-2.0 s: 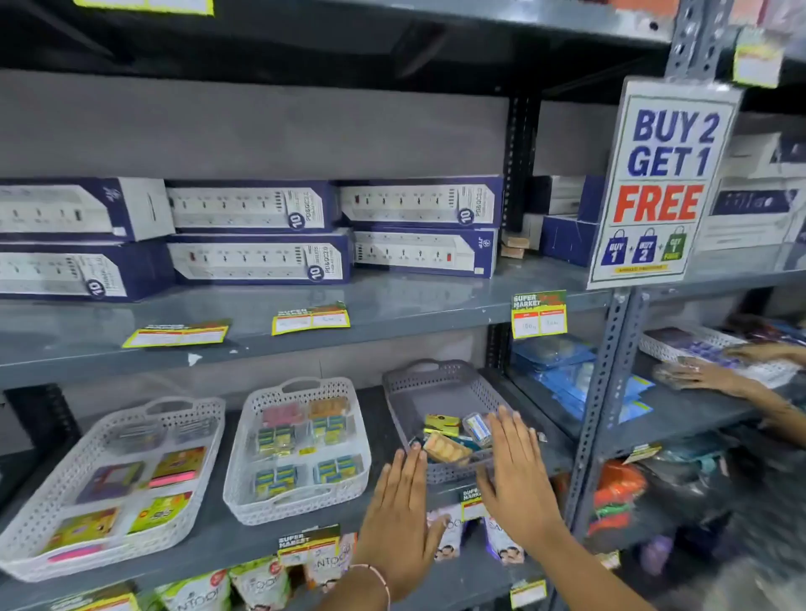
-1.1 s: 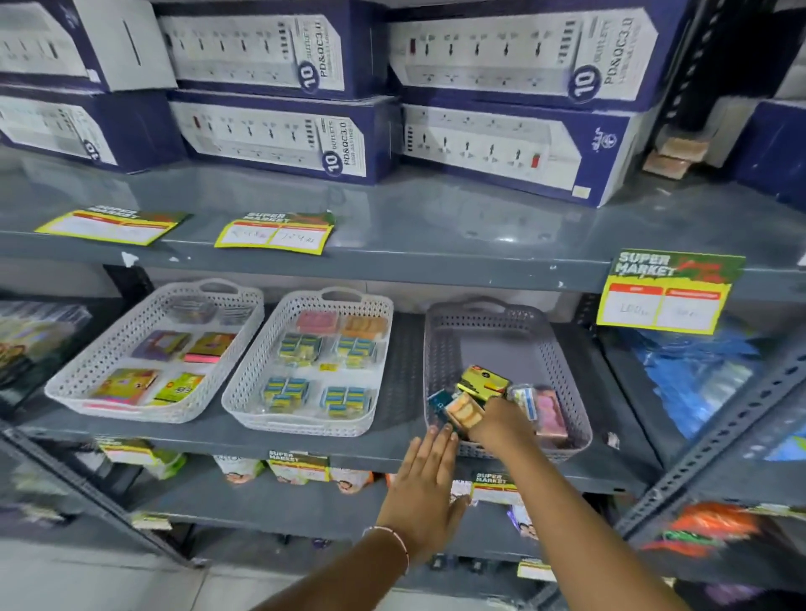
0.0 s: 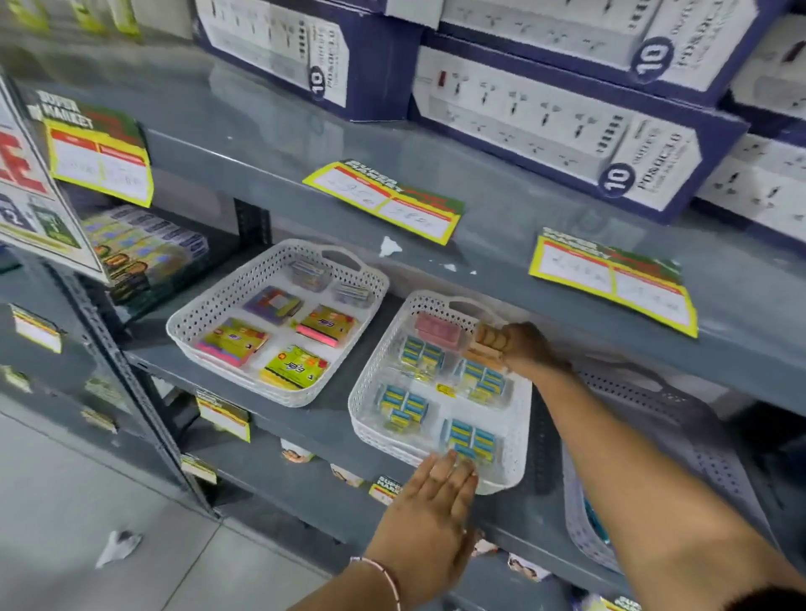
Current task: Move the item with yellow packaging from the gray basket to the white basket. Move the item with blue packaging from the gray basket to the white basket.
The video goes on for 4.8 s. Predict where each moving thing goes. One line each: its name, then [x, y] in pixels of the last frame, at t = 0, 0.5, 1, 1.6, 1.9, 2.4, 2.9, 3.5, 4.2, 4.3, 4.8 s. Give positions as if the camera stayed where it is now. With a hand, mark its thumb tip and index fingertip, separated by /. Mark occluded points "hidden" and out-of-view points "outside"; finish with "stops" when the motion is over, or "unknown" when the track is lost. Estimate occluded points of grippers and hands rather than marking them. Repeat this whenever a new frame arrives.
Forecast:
small clear box with blue label: hidden hidden hidden hidden hidden [691, 527] [693, 526] [648, 445] [352, 285] [339, 287] [325, 319]
left hand: [469, 537]/[462, 480] [470, 537]/[467, 484] [471, 533]/[464, 477] [467, 535]/[464, 478] [481, 548]/[472, 480] outside/[667, 603] outside [580, 590]/[561, 498] [275, 424]/[270, 385] stops
right hand: [499, 353]/[501, 340] [494, 334]/[495, 346] [495, 352]/[496, 342] [489, 331]/[492, 340] [515, 356]/[523, 338] [711, 563]/[711, 536] [676, 553]/[714, 530] [631, 473]/[648, 460] [330, 304]/[352, 290] [302, 304]/[339, 297] [328, 328]/[316, 303]

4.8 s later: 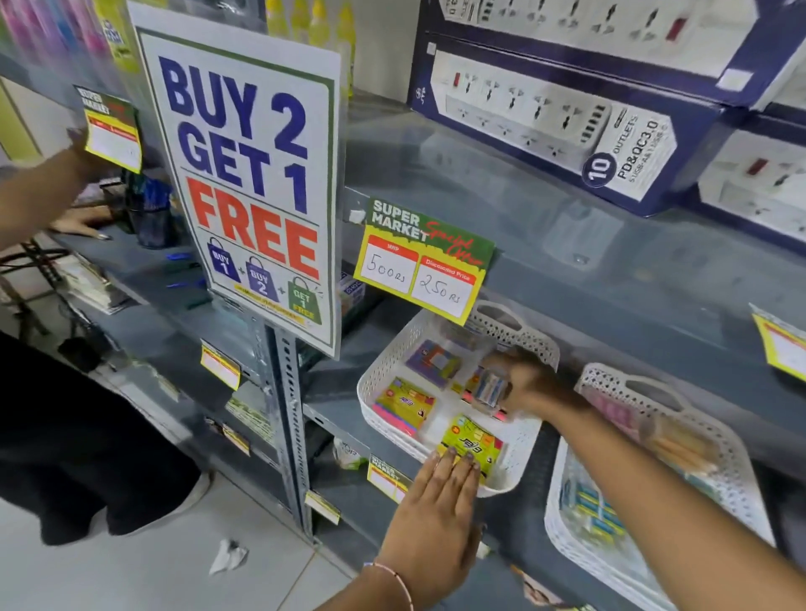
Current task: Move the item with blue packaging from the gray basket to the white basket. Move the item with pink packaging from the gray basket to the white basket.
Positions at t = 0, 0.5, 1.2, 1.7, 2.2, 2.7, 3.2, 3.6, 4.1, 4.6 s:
small clear box with blue label: [491, 388] [512, 344] [508, 348] [510, 348] [514, 354] stops
pink eraser pack: outside outside outside outside outside outside outside [707, 459] [608, 400] [608, 400]
left hand: [475, 530]/[464, 474] [474, 529]/[466, 472] [477, 530]/[470, 473] [483, 527]/[470, 465] outside outside outside outside/[700, 586] outside/[679, 585] outside/[681, 585]
right hand: [506, 405]/[488, 372] [513, 356]/[521, 331] [500, 353]/[521, 341] [503, 356]/[525, 341] [754, 520]/[752, 492] outside outside [759, 512]/[756, 491] [647, 419]/[633, 406] [639, 408]/[624, 419]

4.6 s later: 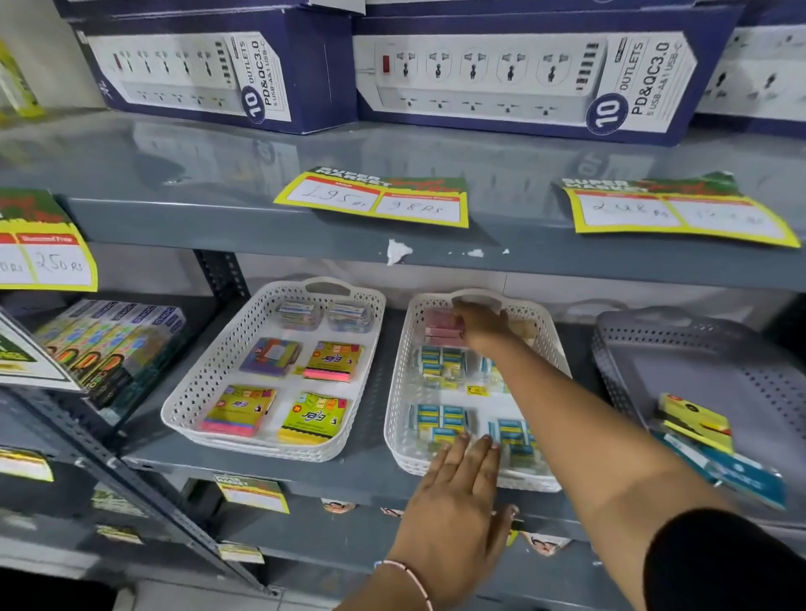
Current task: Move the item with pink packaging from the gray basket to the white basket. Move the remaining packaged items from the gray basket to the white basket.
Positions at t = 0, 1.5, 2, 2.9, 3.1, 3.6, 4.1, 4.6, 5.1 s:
teal-backed eraser blister pack: hidden [674, 436] [622, 381] [440, 416] [438, 416] [429, 419] [441, 421] stops
teal-backed eraser blister pack: [746, 476] [746, 476] [746, 476] [746, 476] [746, 476] [746, 476] [746, 476] [726, 465] [769, 449]
left hand: [508, 509]/[491, 447] outside/[736, 539] [593, 545]/[553, 464] [506, 547]/[491, 474] [508, 547]/[491, 474] [505, 533]/[489, 468] [526, 538]/[502, 468] outside/[755, 566] outside/[751, 539]
right hand: [456, 316]/[449, 332] [698, 453]/[698, 443] [646, 382]/[644, 367] [452, 405]/[448, 396] [438, 450]/[433, 395] [439, 455]/[438, 413] [472, 413]/[473, 374] [745, 506]/[736, 462] [778, 461]/[772, 442]

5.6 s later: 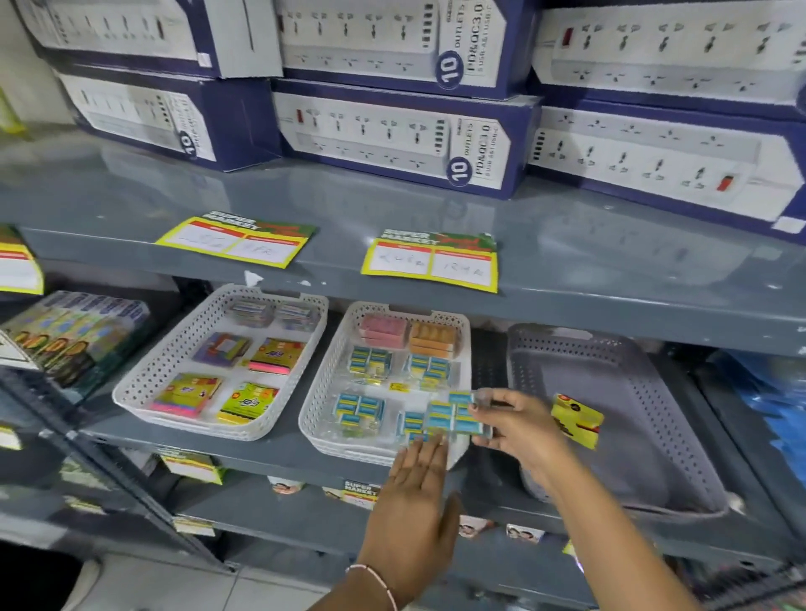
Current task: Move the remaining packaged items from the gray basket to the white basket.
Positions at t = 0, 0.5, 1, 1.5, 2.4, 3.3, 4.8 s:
teal-backed eraser blister pack: [457, 416] [416, 423] [424, 430] stops
yellow sticky note pack: [577, 420] [577, 420] [577, 420] [571, 417] [392, 371] [240, 400] [245, 400]
left hand: [452, 498]/[440, 441] [398, 506]/[398, 455] [403, 527]/[397, 464] outside/[564, 537] [350, 484]/[322, 417] [186, 423]/[190, 387] [229, 315]/[245, 350]
right hand: [466, 411]/[471, 399] [449, 412]/[440, 399] [489, 406]/[474, 384] [578, 456]/[581, 405] [412, 371]/[406, 354] [266, 392]/[250, 390] [283, 321]/[280, 344]

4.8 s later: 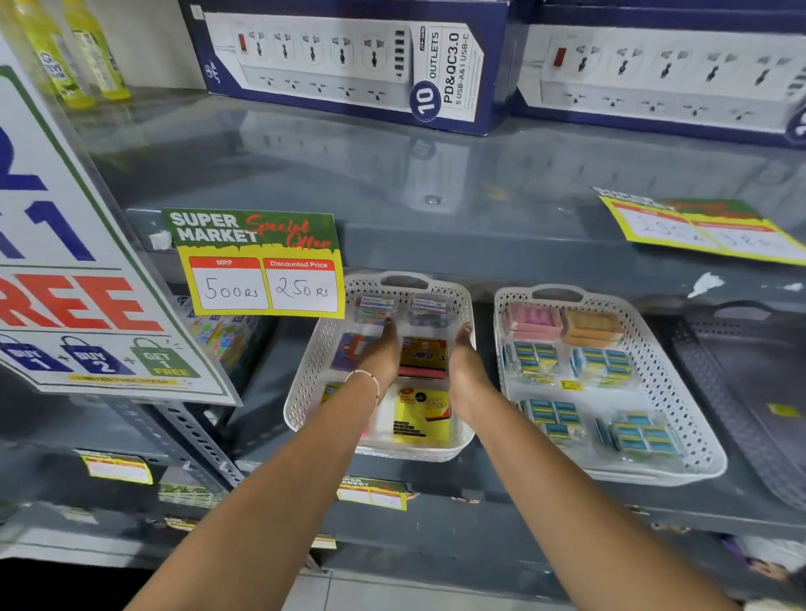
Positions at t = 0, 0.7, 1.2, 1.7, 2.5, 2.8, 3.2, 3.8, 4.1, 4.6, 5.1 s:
teal-backed eraser blister pack: [642, 437] [642, 437] [642, 437] [642, 437] [640, 430] [659, 394] [650, 429] [645, 436] [647, 434] [663, 428] [669, 428]
left hand: [391, 315]/[397, 354] [351, 324]/[338, 350] [346, 348]/[325, 376] [456, 341]/[441, 361] [642, 444]/[645, 426] [671, 426]/[642, 404] [625, 423]/[601, 417] [615, 424]/[611, 429] [619, 409]/[605, 416] [653, 446]/[629, 410] [655, 469]/[633, 420]
right hand: [467, 320]/[441, 345] [429, 324]/[406, 348] [375, 358]/[362, 374] [500, 354]/[494, 344] [664, 435]/[630, 380] [664, 388]/[666, 401] [692, 434]/[692, 427] [667, 423]/[659, 424] [670, 421]/[656, 424] [691, 419]/[677, 416] [700, 420]/[678, 415]

